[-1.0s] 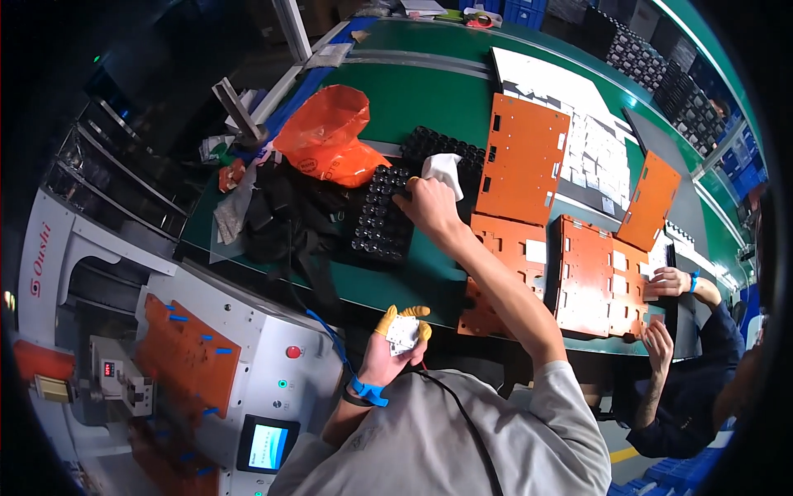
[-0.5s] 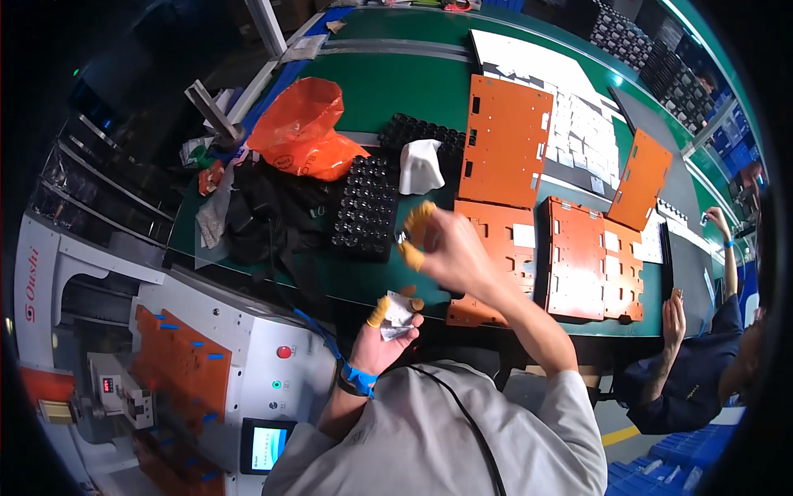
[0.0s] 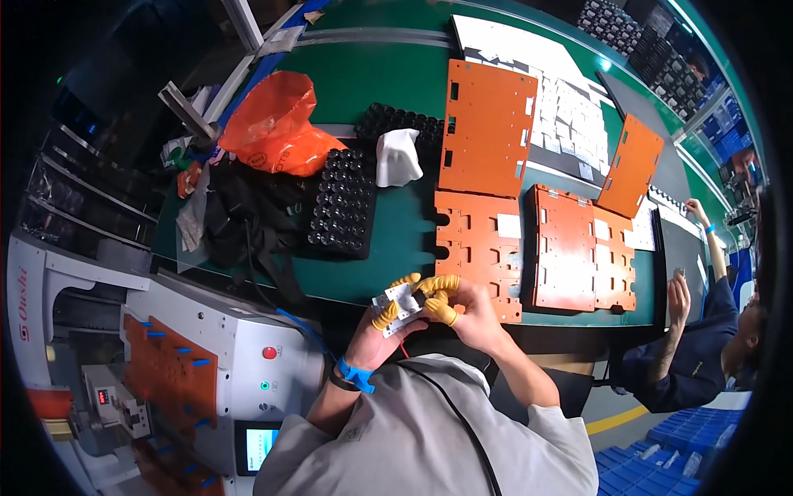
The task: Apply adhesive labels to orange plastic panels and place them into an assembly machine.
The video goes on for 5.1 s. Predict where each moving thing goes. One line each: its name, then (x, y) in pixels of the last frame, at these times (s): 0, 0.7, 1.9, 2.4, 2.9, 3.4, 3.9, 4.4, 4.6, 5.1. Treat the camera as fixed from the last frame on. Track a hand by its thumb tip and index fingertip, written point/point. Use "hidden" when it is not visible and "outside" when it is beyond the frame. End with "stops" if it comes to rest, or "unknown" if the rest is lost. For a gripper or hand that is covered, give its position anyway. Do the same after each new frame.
stack of white square plates: (394, 311) (384, 317) (386, 329) (403, 293) (429, 303) (420, 306) (400, 306) (361, 327) (361, 329) (374, 302)
white square plate: (403, 303) (402, 304) (408, 317) (423, 283) (523, 256) (506, 256) stops
small black round part: (419, 298) (411, 306) (416, 318) hidden hidden hidden hidden hidden hidden hidden
left hand: (388, 300)/(410, 277) (419, 319)/(395, 282) (421, 326)/(401, 291) (439, 296)/(419, 267) (461, 302)/(452, 273) (447, 301)/(442, 279) (400, 294)/(419, 280) (344, 311)/(376, 298) (353, 315)/(377, 299) (367, 304)/(386, 274)
right hand: (427, 303)/(420, 288) (423, 315)/(421, 302) (423, 328)/(420, 314) (438, 306)/(443, 295) (514, 260)/(523, 252) (511, 260)/(517, 267) (478, 242)/(499, 244) (365, 169)/(371, 172) (364, 166)/(368, 167) (397, 268)/(395, 254)

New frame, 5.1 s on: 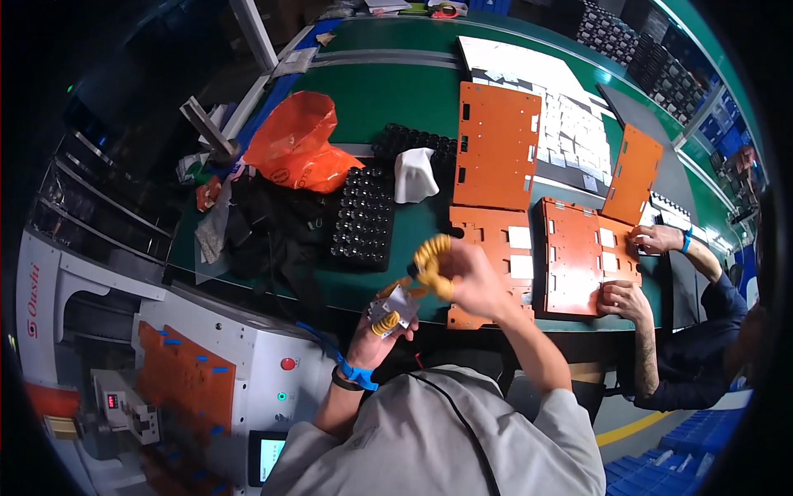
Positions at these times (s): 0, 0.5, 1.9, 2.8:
stack of white square plates: (394, 311) (402, 310) (461, 316) (449, 336)
white square plate: (400, 305) (420, 300) (513, 300) (512, 300)
small black round part: (413, 269) (439, 301) hidden hidden
left hand: (388, 312)/(404, 285) (424, 319)/(420, 274) (488, 321)/(482, 290) (472, 330)/(469, 320)
right hand: (418, 276)/(416, 263) (448, 308)/(437, 292) (515, 307)/(525, 292) (525, 298)/(531, 300)

